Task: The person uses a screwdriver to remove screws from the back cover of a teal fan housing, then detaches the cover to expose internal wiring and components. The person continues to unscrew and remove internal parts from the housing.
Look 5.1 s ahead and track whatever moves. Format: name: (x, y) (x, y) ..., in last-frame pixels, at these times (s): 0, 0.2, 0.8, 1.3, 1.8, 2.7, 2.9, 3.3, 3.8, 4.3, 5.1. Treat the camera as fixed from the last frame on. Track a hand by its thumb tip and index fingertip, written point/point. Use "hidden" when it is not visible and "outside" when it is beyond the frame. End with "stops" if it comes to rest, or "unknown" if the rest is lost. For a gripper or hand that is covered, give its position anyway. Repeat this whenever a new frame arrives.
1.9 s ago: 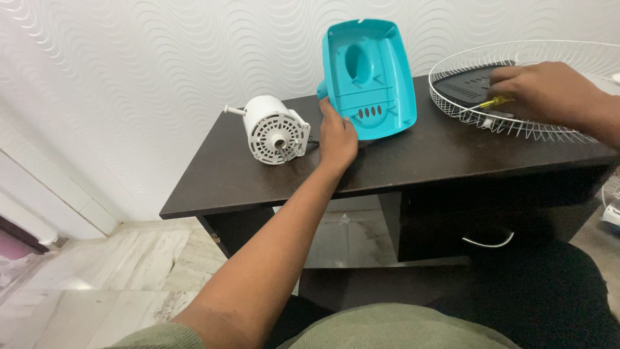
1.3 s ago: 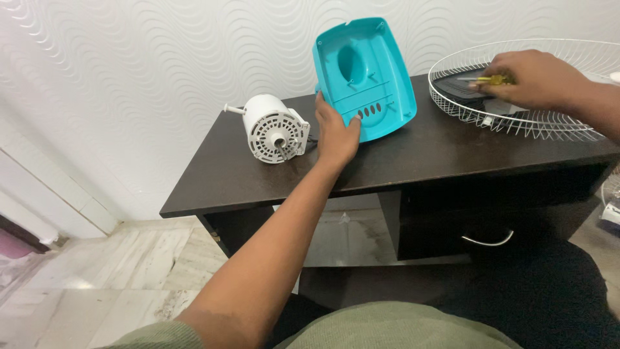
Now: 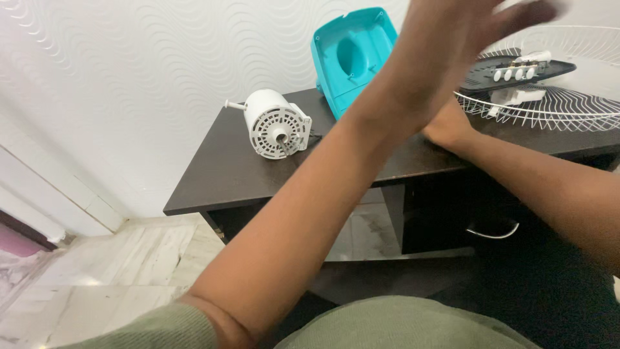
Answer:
teal fan base housing: (353, 60) (378, 64) (373, 66) (369, 67) (326, 75) (281, 47) (275, 51) (281, 78) (281, 78) (281, 78) (252, 94)
white fan motor: (274, 124) (274, 124) (278, 119) (272, 123) (234, 66) (303, 91) (307, 99) (355, 106) (394, 99) (397, 88) (383, 87)
yellow-handled screwdriver: (422, 93) (411, 97) (421, 89) (422, 88) (372, 101) (397, 76) (403, 70) (418, 54) (442, 92) (436, 87) (417, 87)
left hand: outside (362, 50)/(355, 36) (248, 89)/(254, 97) (225, 100)/(246, 97) (174, 54)/(201, 35) (245, 59)/(273, 48) (252, 68)/(279, 58) (304, 61)/(327, 58) (354, 63)/(367, 66) (330, 83)/(321, 72) (232, 128)/(212, 115)
right hand: (403, 109)/(406, 94) (395, 107)/(399, 101) (412, 92)/(433, 58) (417, 103)/(418, 105) (368, 113)/(371, 111) (332, 111)/(337, 108) (342, 99)/(349, 107) (400, 61)/(397, 85) (420, 96)/(423, 81) (416, 93)/(424, 77) (398, 92)/(408, 77)

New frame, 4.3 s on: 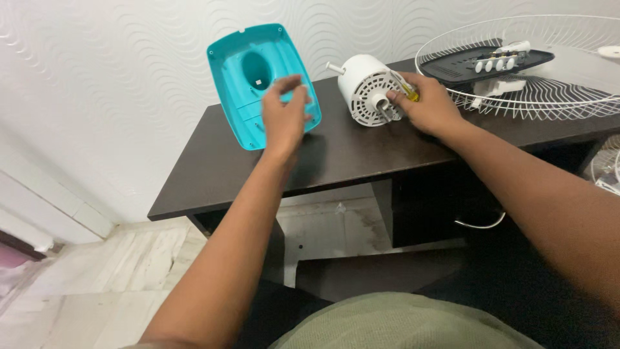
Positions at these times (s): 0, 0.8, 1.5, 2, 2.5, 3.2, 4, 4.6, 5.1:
teal fan base housing: (258, 83) (225, 104) (215, 118) stops
white fan motor: (370, 90) (357, 90) (355, 90) (360, 94) (357, 99) (352, 104) (353, 108) (361, 90) (358, 92)
yellow-handled screwdriver: (407, 88) (389, 88) (404, 76) (406, 78) (407, 82) (354, 82) (364, 92) (410, 83) (409, 86)
left hand: (303, 89)/(294, 79) (209, 139)/(189, 127) (324, 73)/(322, 53) (363, 59)/(367, 63) (358, 65)/(367, 70) (361, 93)/(364, 67) (364, 69)/(366, 68) (354, 113)/(338, 114) (351, 116)/(334, 125)
right hand: (388, 95)/(395, 78) (371, 94)/(381, 80) (377, 95)/(389, 82) (379, 98)/(394, 88) (388, 77)/(394, 101) (346, 109)/(349, 76) (352, 108)/(360, 84) (386, 88)/(394, 73) (383, 94)/(392, 82)

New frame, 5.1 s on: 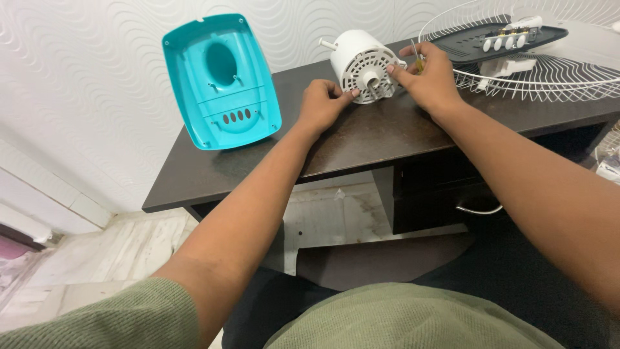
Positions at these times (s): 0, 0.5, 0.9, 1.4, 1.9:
white fan motor: (364, 67) (365, 65) (370, 60) (371, 57) (365, 57)
left hand: (356, 94)/(339, 104) (357, 98)/(339, 103) (363, 105)/(341, 70) (373, 106)/(345, 33) (367, 96)/(340, 27)
right hand: (390, 69)/(400, 57) (389, 69)/(397, 58) (398, 58)/(396, 60) (402, 57)/(398, 73) (387, 63)/(392, 84)

